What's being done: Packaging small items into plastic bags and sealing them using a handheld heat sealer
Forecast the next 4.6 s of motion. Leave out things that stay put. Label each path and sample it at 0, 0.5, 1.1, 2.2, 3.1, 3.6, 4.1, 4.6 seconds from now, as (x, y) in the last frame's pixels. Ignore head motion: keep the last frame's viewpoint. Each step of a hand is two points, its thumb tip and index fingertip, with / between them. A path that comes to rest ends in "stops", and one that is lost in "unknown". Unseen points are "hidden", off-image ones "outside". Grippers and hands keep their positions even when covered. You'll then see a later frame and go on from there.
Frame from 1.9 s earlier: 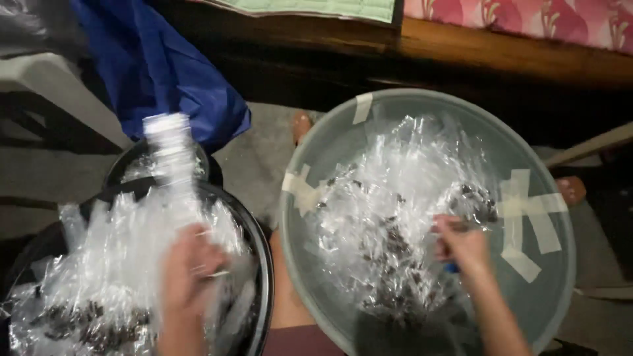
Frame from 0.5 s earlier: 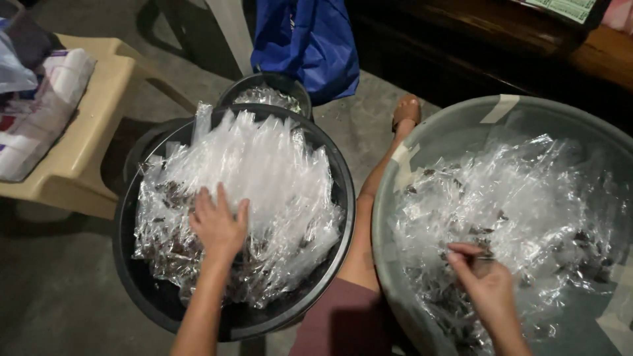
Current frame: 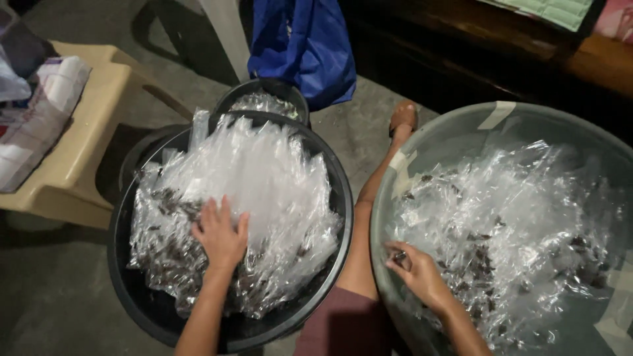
metal stapler with blue tip: (401, 259) (395, 268) (560, 278) outside outside outside outside outside
bunch of clear plastic packets: hidden hidden (503, 284) (556, 215) (592, 249) (571, 254) (556, 220) (543, 236)
left hand: (244, 216)/(222, 197) (403, 242)/(410, 211) (477, 282)/(482, 287) (561, 194)/(560, 197) (470, 228)/(472, 215) (474, 159)/(474, 158) (573, 210)/(572, 204) (548, 236)/(554, 211)
right hand: (389, 266)/(388, 246) (382, 276)/(384, 260) (528, 261)/(524, 256) (598, 232)/(600, 206) outside (612, 264)/(613, 263) (600, 228)/(595, 202) (585, 235)/(567, 211)

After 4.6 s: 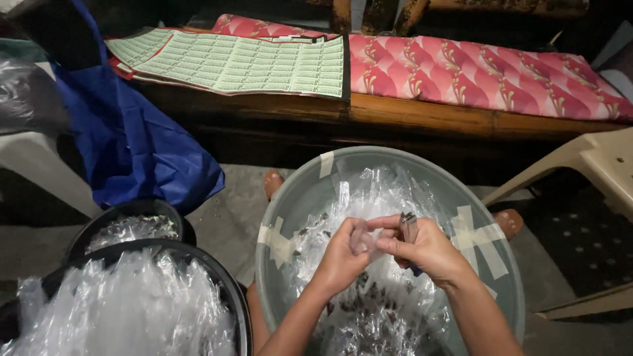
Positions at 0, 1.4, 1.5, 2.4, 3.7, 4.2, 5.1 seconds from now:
metal stapler with blue tip: (409, 237) (405, 251) (400, 248) (408, 235) (418, 238) (414, 239) (424, 229)
bunch of clear plastic packets: (366, 255) (345, 256) (347, 257) (358, 268) hidden hidden hidden
left hand: (372, 252)/(368, 232) (309, 215)/(350, 207) (308, 215)/(351, 205) (358, 266)/(367, 277) unknown
right hand: (382, 245)/(370, 231) (372, 263)/(364, 234) (367, 261)/(360, 225) (385, 227)/(386, 210) (396, 234)/(409, 241) (401, 225)/(404, 227) (396, 221)/(399, 204)

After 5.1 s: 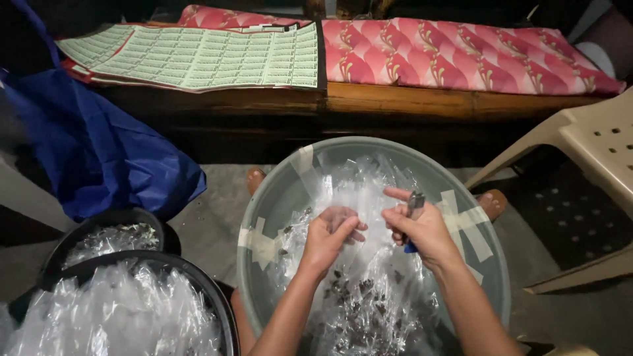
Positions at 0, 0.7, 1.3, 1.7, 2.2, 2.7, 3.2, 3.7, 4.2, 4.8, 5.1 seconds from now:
metal stapler with blue tip: (413, 218) (403, 225) (388, 229) (420, 215) (407, 223) (423, 226) (378, 231) (405, 232) (357, 244) (407, 240) (411, 229)
bunch of clear plastic packets: (361, 227) (356, 238) (357, 260) (369, 259) (366, 261) (369, 263) (356, 278) (77, 305) (109, 312) hidden hidden
left hand: (354, 218)/(353, 215) (351, 234)/(352, 232) (360, 255)/(364, 251) (364, 273)/(365, 276) (360, 286)/(346, 223) (374, 254)/(379, 273) (361, 270)/(364, 282) outside/(98, 339) (132, 309)/(101, 301) (340, 201)/(339, 204) (348, 191)/(353, 188)
right hand: (385, 211)/(388, 194) (377, 220)/(378, 213) (359, 244)/(358, 228) (385, 218)/(386, 205) (378, 244)/(380, 239) (397, 213)/(396, 200) (374, 205)/(370, 229) (390, 218)/(391, 225) (346, 247)/(348, 243) (387, 237)/(385, 233) (389, 225)/(388, 220)

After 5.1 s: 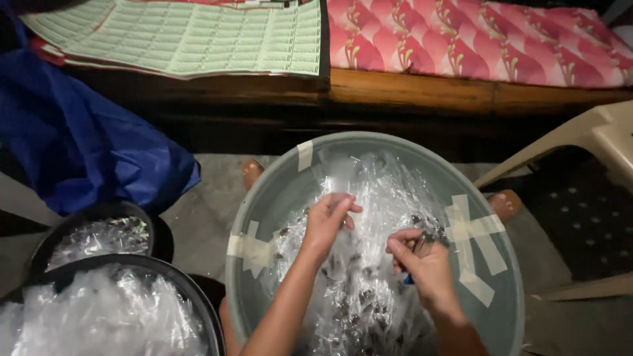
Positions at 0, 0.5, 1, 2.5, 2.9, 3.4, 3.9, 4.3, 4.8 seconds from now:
metal stapler with blue tip: (418, 253) (437, 259) (430, 273) (399, 261) (374, 257) (455, 242) (383, 215) (408, 218) (434, 232)
bunch of clear plastic packets: (338, 203) (368, 261) (358, 268) (353, 300) (347, 316) hidden hidden hidden hidden
left hand: (347, 203)/(353, 199) (370, 267)/(373, 261) (346, 261)/(364, 270) (359, 286)/(364, 309) (356, 308)/(359, 326) unknown
right hand: (393, 247)/(392, 240) (403, 236)/(403, 228) (392, 268)/(391, 228) (378, 244)/(382, 223) (367, 229)/(366, 250) (445, 213)/(441, 226) (365, 220)/(382, 219) (390, 213)/(394, 215) (404, 222)/(405, 219)

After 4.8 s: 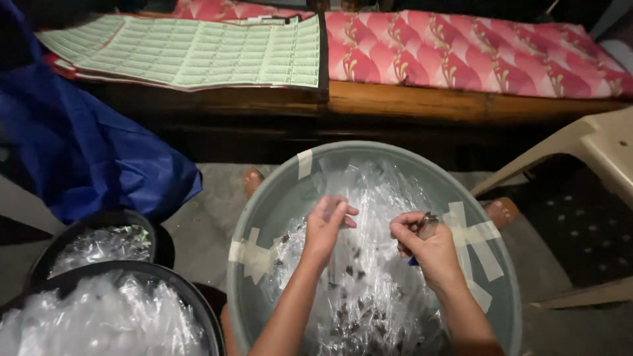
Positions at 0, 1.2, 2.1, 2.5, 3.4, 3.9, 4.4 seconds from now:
metal stapler with blue tip: (423, 233) (416, 261) (399, 263) (384, 253) (358, 262) (411, 267) (367, 296)
bunch of clear plastic packets: (334, 208) (345, 271) (345, 305) (344, 306) (340, 320) (191, 343) outside
left hand: (341, 204)/(343, 202) (323, 237)/(337, 239) (338, 289)/(358, 285) (352, 305)/(360, 275) (349, 304)/(353, 325) unknown
right hand: (394, 225)/(395, 222) (372, 264)/(377, 255) (362, 274)/(350, 242) (351, 278)/(355, 266) (351, 236)/(350, 261) (393, 256)/(399, 274) (355, 304)/(362, 301)

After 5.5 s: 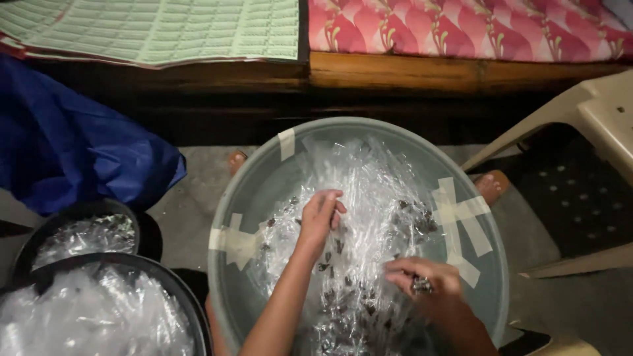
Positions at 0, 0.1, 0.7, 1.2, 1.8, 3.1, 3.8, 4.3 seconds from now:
metal stapler with blue tip: (421, 285) (429, 268) (420, 252) (422, 251) (419, 257) (451, 258) (386, 262) (385, 261)
bunch of clear plastic packets: (326, 213) (334, 220) (356, 260) (356, 269) (355, 278) (386, 263) (344, 284) (344, 290)
left hand: (333, 196)/(341, 193) (346, 208)/(348, 202) (360, 274)/(363, 270) (349, 286)/(355, 285) (293, 245)/(332, 245) (309, 232)/(310, 233) (340, 267)/(342, 257) (330, 272)/(341, 264)
right hand: (390, 280)/(388, 269) (390, 271)/(386, 252) (391, 233)/(388, 228) (387, 239)/(385, 226) (379, 257)/(382, 247) (415, 260)/(414, 256) (353, 265)/(353, 248) (352, 265)/(352, 242)

